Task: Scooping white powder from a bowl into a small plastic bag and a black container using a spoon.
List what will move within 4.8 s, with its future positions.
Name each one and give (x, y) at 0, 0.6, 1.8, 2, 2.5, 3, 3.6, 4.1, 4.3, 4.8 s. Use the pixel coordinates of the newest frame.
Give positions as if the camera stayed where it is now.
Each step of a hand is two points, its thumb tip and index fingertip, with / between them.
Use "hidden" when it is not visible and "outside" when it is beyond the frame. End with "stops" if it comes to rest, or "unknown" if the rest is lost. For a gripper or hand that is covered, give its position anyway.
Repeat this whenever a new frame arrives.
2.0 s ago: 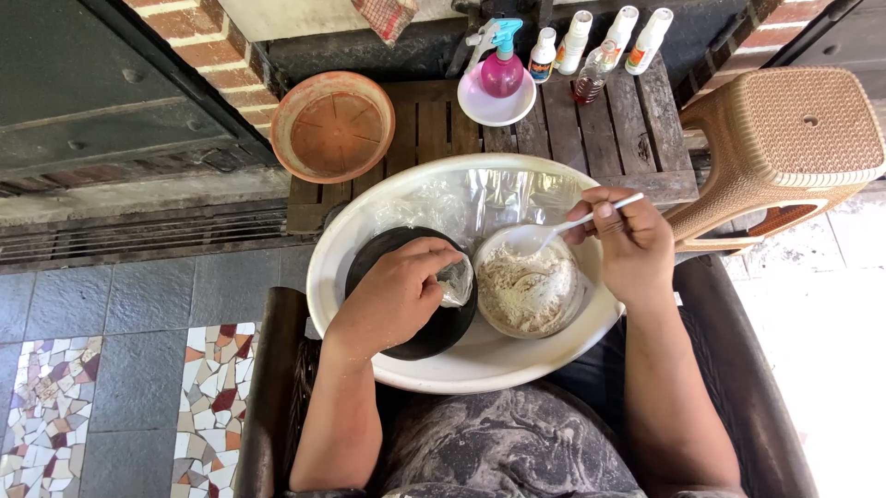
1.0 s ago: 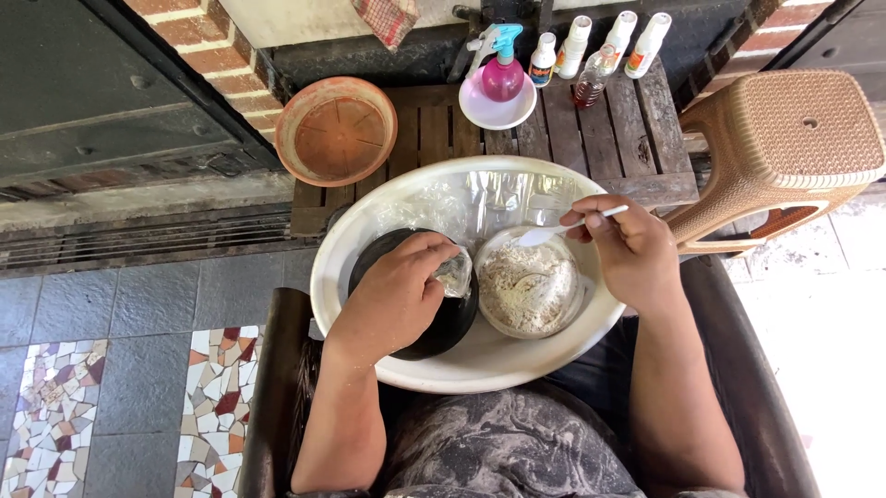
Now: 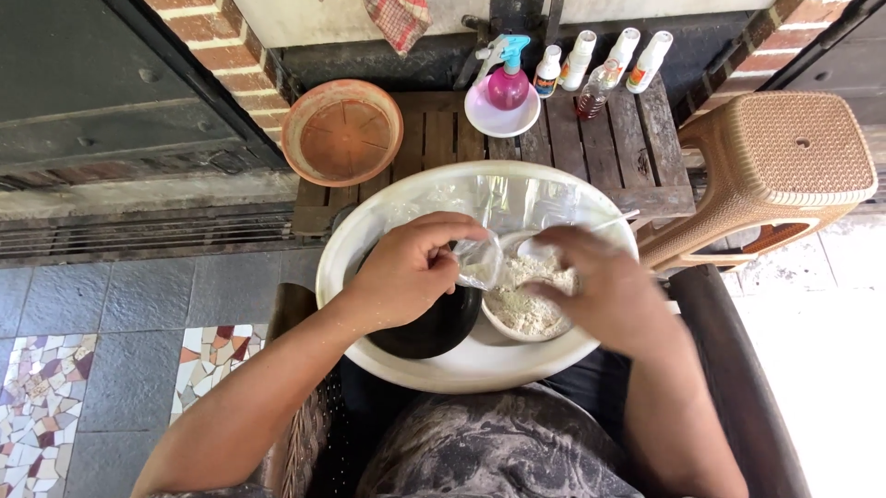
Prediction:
small clear plastic bag: (478, 260) (454, 258) (496, 263) (490, 268) (472, 268) (425, 280) (425, 280) (426, 275) stops
left hand: (444, 264)/(485, 234) (415, 257)/(444, 231) (460, 278)/(456, 231) (468, 293)/(473, 267) (436, 251)/(445, 245) (413, 272)/(409, 269) (415, 274)/(406, 270) (405, 276)/(396, 269) (405, 279)/(400, 273) (415, 259)/(408, 260)
right hand: (525, 289)/(527, 244) (488, 269)/(486, 271) (511, 268)/(509, 268) (507, 278)/(507, 280) (486, 281)/(487, 285) (429, 282)/(435, 282) (445, 267)/(444, 258) (442, 270)/(446, 266) stops

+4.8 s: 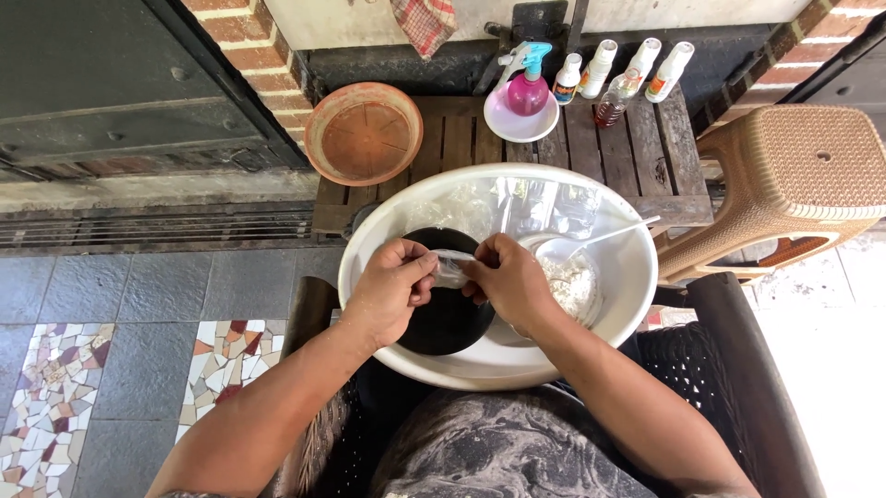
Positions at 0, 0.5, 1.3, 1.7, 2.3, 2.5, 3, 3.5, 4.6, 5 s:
small clear plastic bag: (450, 268) (445, 273) (454, 288) (452, 282) (455, 277) stops
left hand: (437, 256)/(430, 257) (429, 268)/(420, 263) (430, 292)/(437, 292) (424, 282)/(447, 280) (429, 278)/(429, 285) (428, 279)/(434, 280) (426, 279)/(434, 279) (423, 278)/(439, 275) (430, 269)/(441, 268) (425, 269)/(439, 267)
right hand: (464, 264)/(474, 265) (467, 274)/(461, 273) (470, 294)/(481, 289) (470, 292)/(475, 286) (476, 292)/(475, 288) (463, 292)/(469, 282) (463, 294)/(467, 288) (613, 225)/(630, 188) (611, 226)/(594, 227) (602, 225)/(590, 230)

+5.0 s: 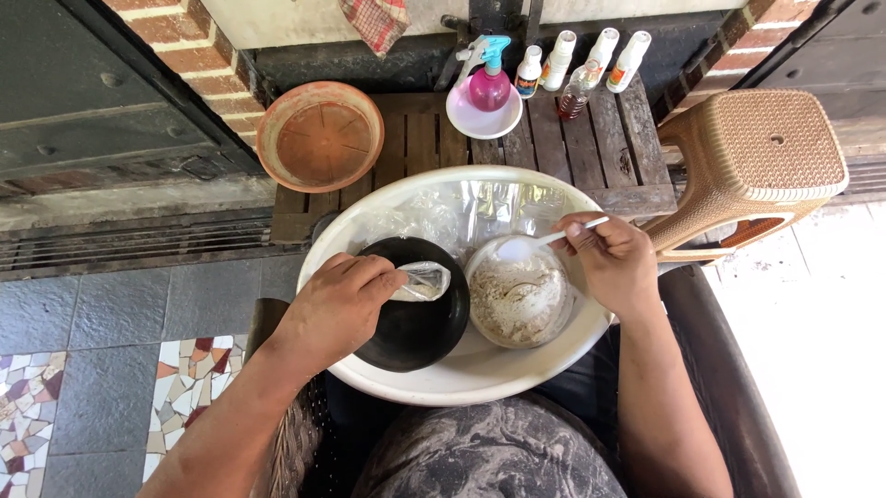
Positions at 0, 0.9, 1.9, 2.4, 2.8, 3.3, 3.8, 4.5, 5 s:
white plastic spoon: (551, 237) (540, 244) (550, 239) (552, 238) (555, 238) (558, 237) (498, 265) (483, 286) (542, 239)
small clear plastic bag: (421, 282) (418, 281) (420, 287) (421, 288) (422, 291) (423, 293) (424, 301) (427, 298) (424, 293)
right hand: (567, 226)/(555, 232) (552, 225)/(544, 231) (566, 221)/(559, 230) (572, 220)/(564, 230) (574, 219)/(566, 228) (585, 212)/(575, 223) (535, 233)/(521, 244) (499, 283)/(486, 280) (559, 224)/(549, 234)

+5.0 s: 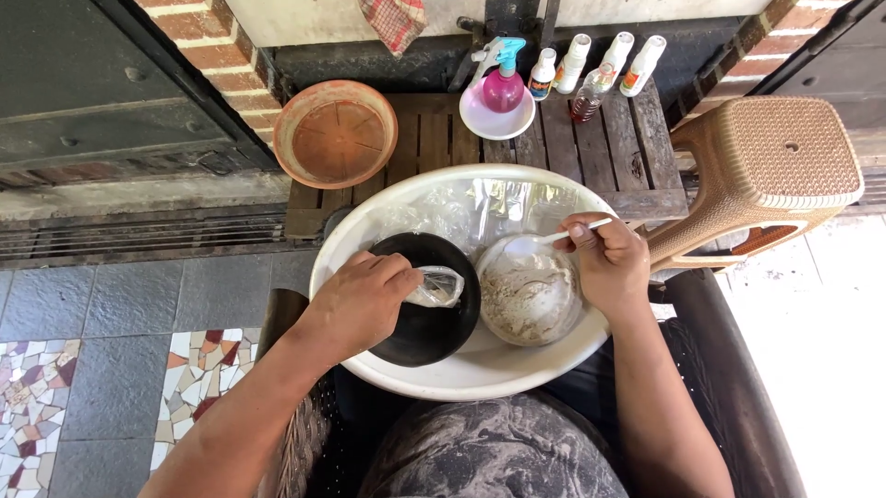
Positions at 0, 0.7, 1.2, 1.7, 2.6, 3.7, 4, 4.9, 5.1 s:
white plastic spoon: (555, 237) (553, 238) (556, 237) (562, 234) (473, 288) (565, 235) (566, 235) (479, 291) (532, 258)
right hand: (572, 223)/(562, 232) (570, 221)/(562, 230) (576, 217)/(569, 225) (583, 215)/(573, 225) (479, 279)/(469, 281) (586, 217)/(577, 229) (588, 216)/(578, 227) (480, 288)/(472, 288) (557, 252)/(535, 253)

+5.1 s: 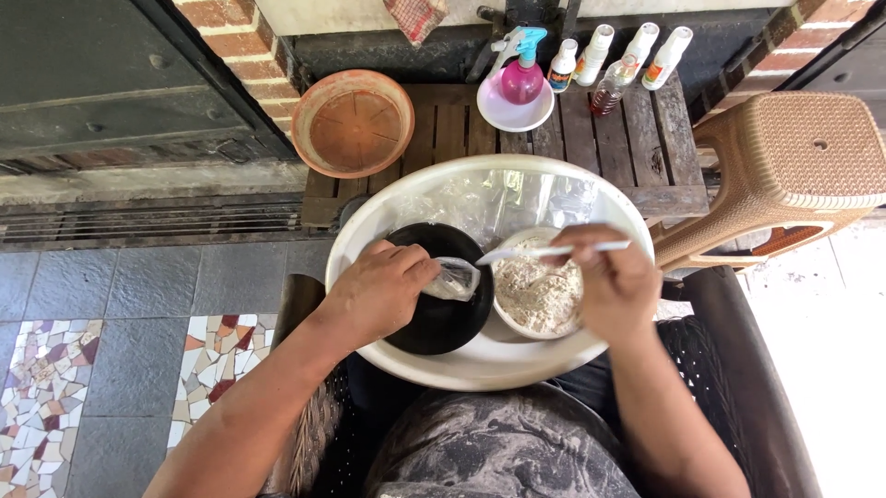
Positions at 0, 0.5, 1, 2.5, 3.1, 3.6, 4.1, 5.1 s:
white plastic spoon: (550, 250) (571, 235) (592, 228) (584, 231) (573, 238) (565, 243) (569, 242) (587, 229)
right hand: (576, 245)/(553, 246) (588, 221)/(574, 226) (612, 214)/(597, 221) (602, 214)/(588, 225) (591, 223)/(576, 228) (577, 224)/(568, 232) (589, 223)/(578, 227) (614, 211)/(601, 214)

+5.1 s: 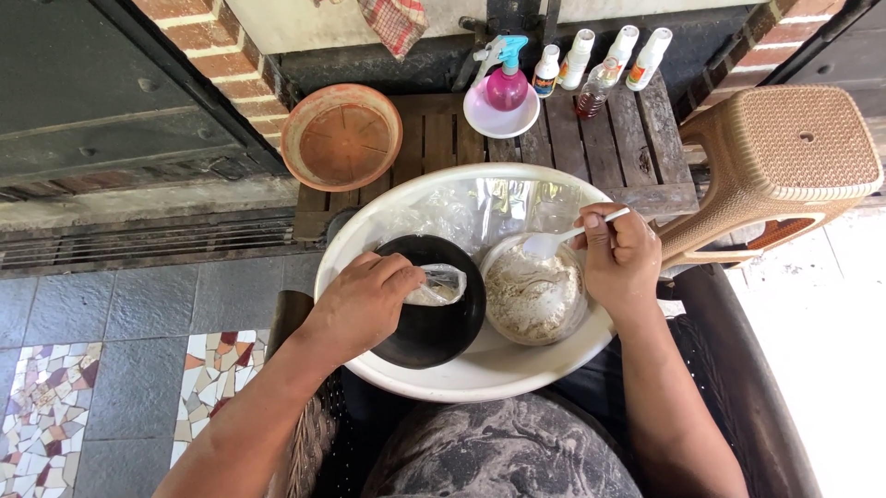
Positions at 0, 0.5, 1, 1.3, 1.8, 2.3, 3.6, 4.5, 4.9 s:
white plastic spoon: (572, 232) (580, 232) (528, 256) (474, 288) (557, 233) (561, 232) (569, 231) (575, 231) (579, 232)
left hand: (407, 284)/(418, 286) (408, 284)/(419, 286) (414, 286)/(427, 286) (417, 287)/(426, 286) (405, 282)/(419, 281) (409, 283)/(420, 284) (414, 286)/(425, 283) (414, 286)/(435, 277) (416, 287)/(432, 280)
right hand: (597, 213)/(585, 217) (609, 209)/(595, 214) (567, 229)/(551, 239) (485, 280)/(475, 280) (576, 218)/(565, 226) (584, 211)/(571, 223) (594, 209)/(582, 218) (605, 208)/(591, 219) (614, 206)/(599, 213)

